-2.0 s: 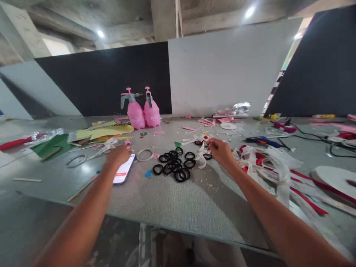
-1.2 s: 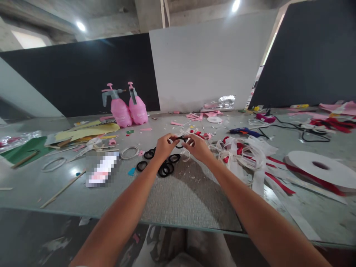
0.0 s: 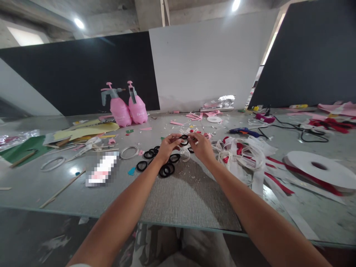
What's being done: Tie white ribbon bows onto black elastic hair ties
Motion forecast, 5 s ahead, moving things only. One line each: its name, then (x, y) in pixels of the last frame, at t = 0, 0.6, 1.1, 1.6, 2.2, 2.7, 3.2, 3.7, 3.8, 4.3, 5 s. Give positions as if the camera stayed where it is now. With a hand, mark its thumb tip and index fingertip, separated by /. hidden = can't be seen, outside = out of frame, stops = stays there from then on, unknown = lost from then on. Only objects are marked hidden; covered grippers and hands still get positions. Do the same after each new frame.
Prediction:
black elastic hair tie: (184, 139) (183, 138) (181, 140) (181, 143) (181, 144) (181, 143) (181, 145) (181, 146) (181, 145) (181, 146) (183, 143)
left hand: (182, 141)/(182, 137) (182, 140)/(181, 135) (182, 142)/(184, 139) (182, 144)/(185, 139) (182, 141)/(182, 146) (182, 143)/(184, 144) (183, 146)/(186, 145) (182, 146)/(186, 145) (182, 146)/(186, 146) (182, 146)/(184, 147) (185, 145)/(187, 145)
right hand: (190, 139)/(187, 137) (184, 143)/(184, 142) (183, 144)/(183, 144) (184, 143)/(183, 141) (184, 143)/(184, 143) (186, 142)/(183, 141) (186, 145)/(184, 145) (185, 144)/(184, 144) (185, 144)/(184, 145) (185, 145)/(183, 147) (190, 145)/(188, 144)

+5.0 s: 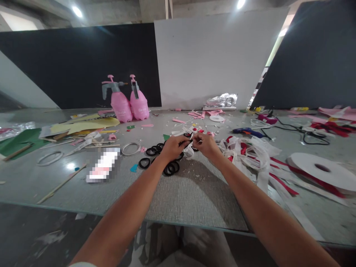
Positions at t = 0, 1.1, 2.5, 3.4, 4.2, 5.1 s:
left hand: (190, 143)/(191, 142) (189, 143)/(190, 143) (189, 144)/(191, 143) (186, 136)/(184, 139) (189, 142)/(189, 144) (185, 136)/(185, 139)
right hand: (195, 143)/(192, 142) (192, 144)/(190, 143) (194, 144)/(190, 143) (187, 140)/(190, 138) (191, 140)/(188, 140) (205, 133)/(202, 132)

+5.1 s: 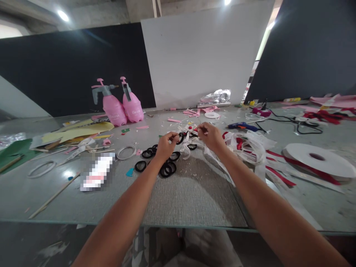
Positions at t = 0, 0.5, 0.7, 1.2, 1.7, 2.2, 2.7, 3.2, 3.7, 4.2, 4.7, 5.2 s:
left hand: (179, 136)/(180, 139) (183, 140)/(184, 142) (184, 140)/(184, 143) (183, 140)/(183, 142) (184, 141)/(185, 143) (183, 140)/(183, 141) (183, 139)/(183, 140) (184, 140)/(185, 141) (184, 140)/(185, 141) (185, 141)/(185, 143) (182, 137)/(182, 141) (183, 138)/(183, 138)
right hand: (199, 131)/(196, 130) (187, 140)/(184, 138) (189, 141)/(185, 139) (186, 141)/(183, 139) (189, 142)/(185, 141) (186, 139)/(183, 139) (187, 139)/(184, 138) (188, 141)/(186, 141) (190, 140)/(188, 139) (191, 141)/(190, 140) (195, 137)/(195, 137) (186, 139)/(184, 138)

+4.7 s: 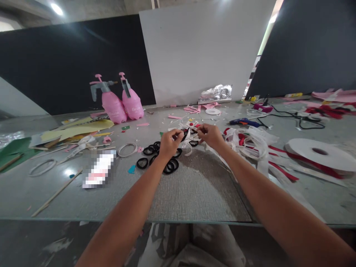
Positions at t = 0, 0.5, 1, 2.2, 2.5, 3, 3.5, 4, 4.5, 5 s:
black elastic hair tie: (182, 135) (182, 133) (183, 134) (185, 135) (185, 135) (184, 135) (185, 137) (173, 132) (183, 135) (183, 134)
left hand: (184, 134)/(184, 137) (185, 134)/(185, 135) (185, 135)/(186, 137) (187, 137)/(187, 140) (187, 138)/(188, 140) (187, 136)/(187, 140) (185, 133)/(186, 136) (167, 127)/(169, 130) (183, 132)/(184, 134) (185, 133)/(186, 135)
right hand: (197, 133)/(197, 133) (188, 135)/(186, 134) (189, 135)/(187, 135) (193, 136)/(191, 136) (192, 139)/(192, 137) (191, 137)/(192, 136) (189, 137)/(191, 137) (188, 137)/(191, 141) (188, 132)/(185, 133) (189, 133)/(186, 132)

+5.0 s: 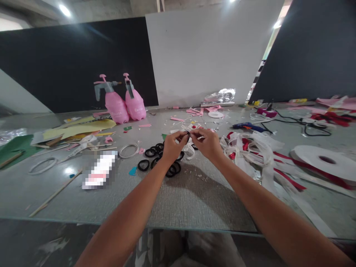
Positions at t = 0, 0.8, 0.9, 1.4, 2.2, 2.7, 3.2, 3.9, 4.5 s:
right hand: (193, 136)/(189, 135) (193, 140)/(191, 138) (196, 139)/(193, 138) (211, 130)/(208, 130) (192, 135)/(187, 133) (193, 134)/(190, 135) (193, 135)/(189, 136) (194, 139)/(191, 140) (193, 135)/(190, 139)

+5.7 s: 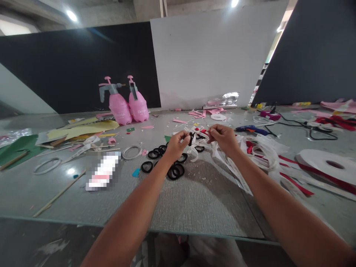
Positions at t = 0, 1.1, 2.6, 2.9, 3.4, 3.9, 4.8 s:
black elastic hair tie: (190, 139) (195, 140) (198, 141) (197, 142) (196, 144) stops
left hand: (192, 137)/(189, 141) (196, 140)/(194, 143) (191, 139)/(191, 139) (191, 141)/(192, 141) (188, 142)/(190, 141) (168, 129)/(170, 133) (191, 143)/(193, 143)
right hand: (209, 131)/(208, 133) (201, 140)/(199, 140) (194, 137)/(193, 140) (194, 137)/(193, 140) (190, 142)/(191, 145) (194, 142)/(195, 147) (194, 143)/(196, 148)

